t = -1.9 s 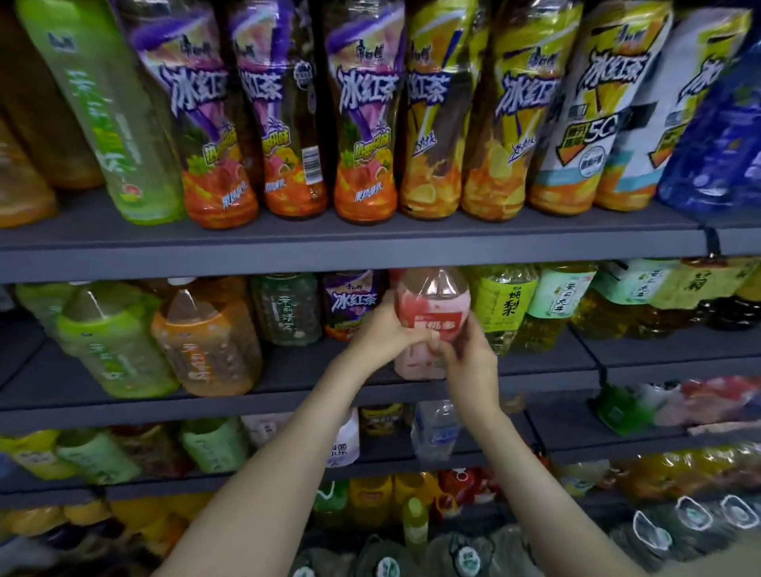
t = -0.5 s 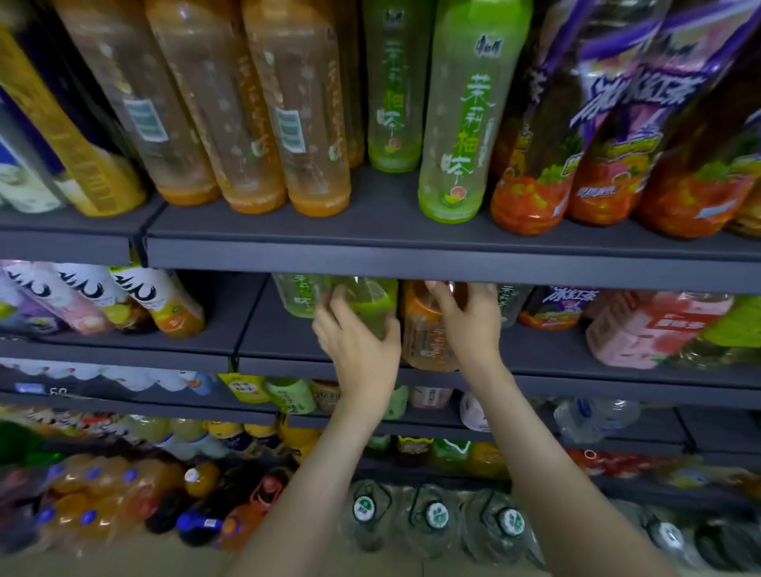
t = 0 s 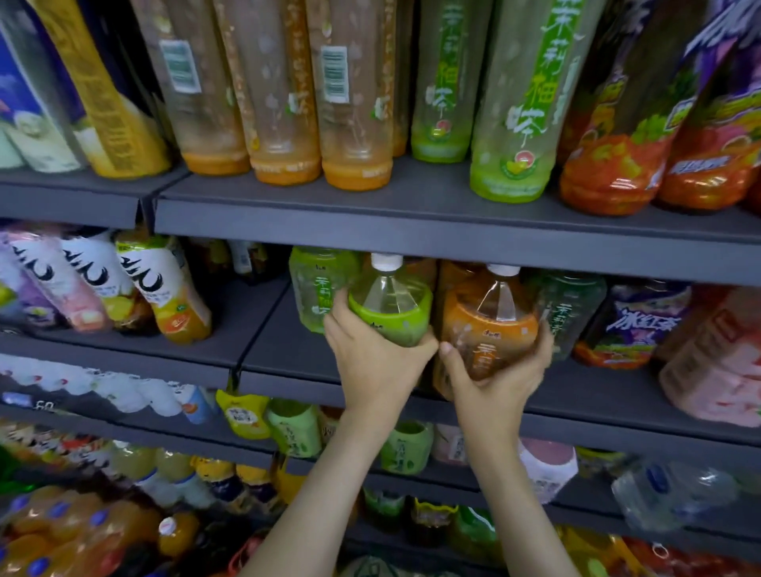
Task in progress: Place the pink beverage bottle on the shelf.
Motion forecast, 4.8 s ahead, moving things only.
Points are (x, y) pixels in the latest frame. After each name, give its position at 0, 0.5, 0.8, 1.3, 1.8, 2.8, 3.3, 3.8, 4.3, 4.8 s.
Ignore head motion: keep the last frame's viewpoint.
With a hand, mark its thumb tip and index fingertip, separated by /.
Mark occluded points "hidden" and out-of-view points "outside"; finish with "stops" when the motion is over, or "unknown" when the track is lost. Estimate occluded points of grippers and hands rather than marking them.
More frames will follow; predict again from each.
green jasmine pomelo tea bottle with white cap: (390, 315) (325, 324) (311, 310) (306, 319) stops
orange jasmine honey tea bottle: (487, 333) (487, 329) (488, 332) (486, 337) (389, 327) stops
white and purple yogurt drink bottle: (547, 468) (547, 468) (547, 468) (547, 468) (547, 468) (535, 454) (531, 444) (533, 472) (526, 433) (525, 433)
left hand: (436, 331)/(348, 283) (365, 324)/(282, 292) (350, 311)/(267, 267) (446, 364)/(434, 326) (376, 349)/(360, 323) (532, 477)/(515, 441) (561, 493)/(526, 440) (558, 510)/(525, 463) (510, 475)/(500, 442) (368, 465)/(349, 445)
right hand: (440, 344)/(539, 319) (424, 355)/(539, 330) (416, 348)/(532, 342) (485, 361)/(514, 335) (410, 365)/(439, 318) (537, 485)/(561, 461) (528, 487)/(554, 454) (536, 530)/(563, 490) (519, 474)/(571, 453) (423, 478)/(439, 453)

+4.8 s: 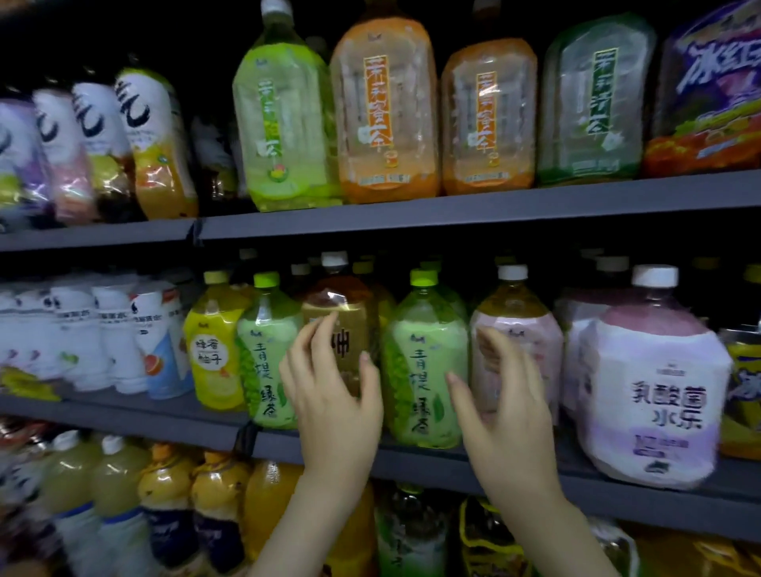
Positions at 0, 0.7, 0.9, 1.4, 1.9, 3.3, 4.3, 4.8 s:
gold and red energy drink bottle: (339, 327) (342, 355) (329, 365) (279, 391) (239, 396) (224, 346) (217, 341) (217, 341)
yellow honey pomelo bottle: (219, 346) (219, 346) (219, 346) (219, 346) (213, 347) (40, 366) (316, 365) (321, 367)
left hand: (362, 350)/(333, 312) (338, 327)/(314, 276) (302, 355)/(293, 288) (202, 321)/(193, 292) (233, 354)/(192, 313) (64, 370)/(67, 339) (337, 389)/(315, 322) (344, 389)/(294, 330)
right hand: (452, 370)/(474, 326) (328, 290)/(343, 263) (293, 284)/(301, 281) (240, 266)/(239, 283) (201, 284)/(208, 293) (183, 257)/(203, 278) (336, 366)/(357, 320) (337, 370)/(372, 323)

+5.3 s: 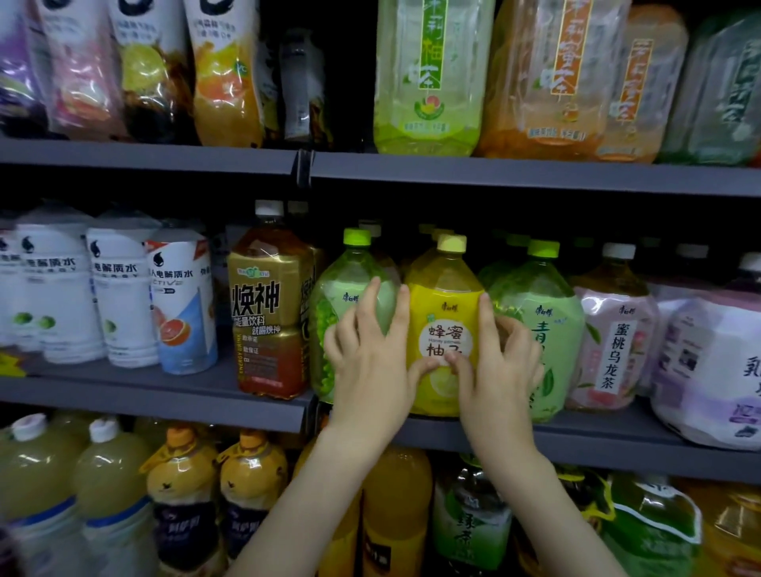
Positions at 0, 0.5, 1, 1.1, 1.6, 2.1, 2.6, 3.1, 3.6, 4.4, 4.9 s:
light green grape tea bottle with green cap: (352, 315) (360, 323) (348, 341) (344, 342) (357, 390) (468, 423) (676, 438) outside outside (640, 402) (580, 399)
pale pink peach oolong tea bottle: (612, 335) (612, 335) (612, 335) (612, 335) (612, 335) (612, 335) (612, 335) (608, 333) (692, 371) (360, 336) (357, 324)
left hand: (440, 353)/(396, 290) (396, 301)/(329, 246) (349, 357)/(312, 298) (337, 363)/(310, 305) (379, 410)/(343, 317) (489, 356)/(474, 342) (662, 299)/(645, 295) (642, 271)/(592, 261) (732, 268)/(696, 261) (379, 207)/(380, 222) (366, 233)/(354, 251)
right hand: (450, 354)/(487, 298) (435, 350)/(472, 298) (336, 375)/(375, 284) (334, 376)/(363, 290) (341, 422)/(375, 305) (477, 378)/(468, 349) (699, 409)/(684, 370) outside outside (681, 409)/(620, 346) (590, 392)/(570, 345)

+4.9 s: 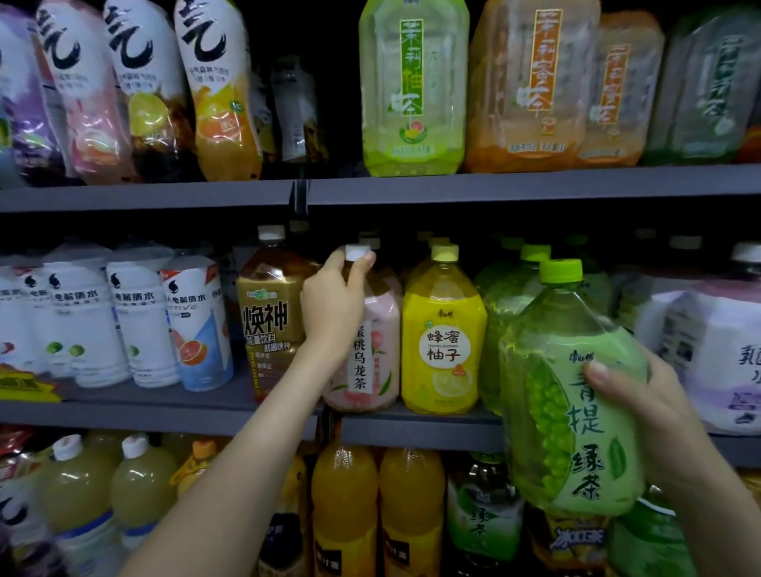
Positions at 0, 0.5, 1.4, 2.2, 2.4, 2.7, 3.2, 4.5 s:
light green grape tea bottle with green cap: (573, 399) (644, 401) (636, 346) (635, 329) (635, 329) (635, 329) (635, 329) hidden
left hand: (364, 250)/(354, 266) (646, 403)/(583, 311) (638, 360)/(590, 301) outside outside outside outside outside
right hand: (579, 393)/(563, 347) (656, 393)/(637, 339) (662, 354)/(689, 306) outside outside outside outside outside

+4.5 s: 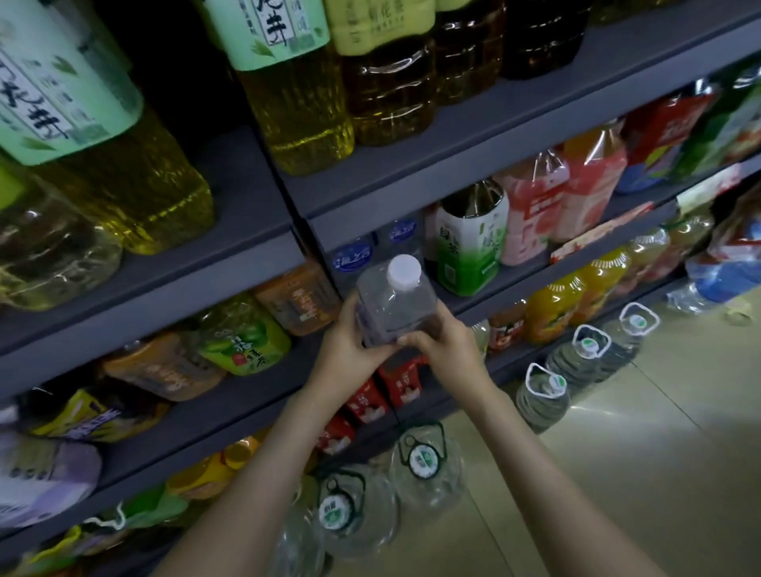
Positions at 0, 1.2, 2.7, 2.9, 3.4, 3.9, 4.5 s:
clear bottle with blue label: (396, 303) (424, 254) hidden hidden hidden hidden hidden
dark green crystal grape drink bottle: (719, 125) (719, 125) (719, 125) (739, 108) (750, 108) (750, 108) outside
red iced tea bottle: (658, 137) (658, 137) (658, 137) (680, 126) (653, 132) stops
left hand: (406, 343)/(380, 286) (646, 276)/(617, 271) (673, 148)/(638, 124) (694, 131)/(672, 98) outside/(752, 69) outside/(743, 59) outside/(753, 75)
right hand: (401, 336)/(406, 288) (673, 317)/(678, 298) (695, 134)/outside (697, 120)/outside outside outside outside

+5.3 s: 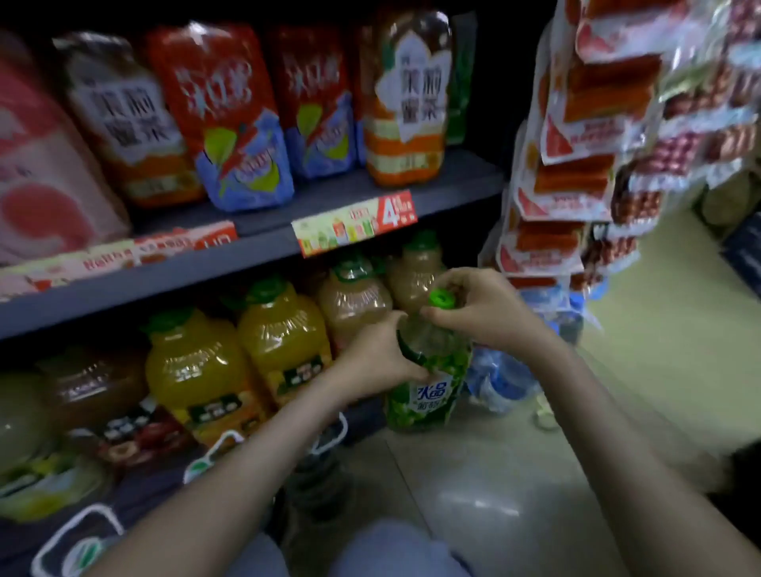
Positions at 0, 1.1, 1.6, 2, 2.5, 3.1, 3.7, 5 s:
red iced tea bottle: (224, 117) (224, 117) (222, 93) (229, 94) (334, 74) (492, 107) (509, 74) (374, 4)
amber jasmine honey tea bottle with white flower label: (407, 98) (407, 98) (407, 98) (407, 98) (407, 98) (405, 89) (326, 79) (251, 81)
left hand: (442, 378)/(421, 329) (253, 158)/(242, 138) (228, 106)/(171, 70) (225, 115)/(152, 43) (299, 130)/(254, 26) (434, 79)/(367, 34) (360, 83)/(278, 12) (292, 115)/outside
right hand: (421, 309)/(432, 303) (275, 164)/(286, 156) (221, 90)/(269, 57) (173, 95)/(274, 61) (283, 86)/(384, 45) (462, 87)/(544, 50) (481, 56)/(570, 28) (258, 71)/(264, 16)

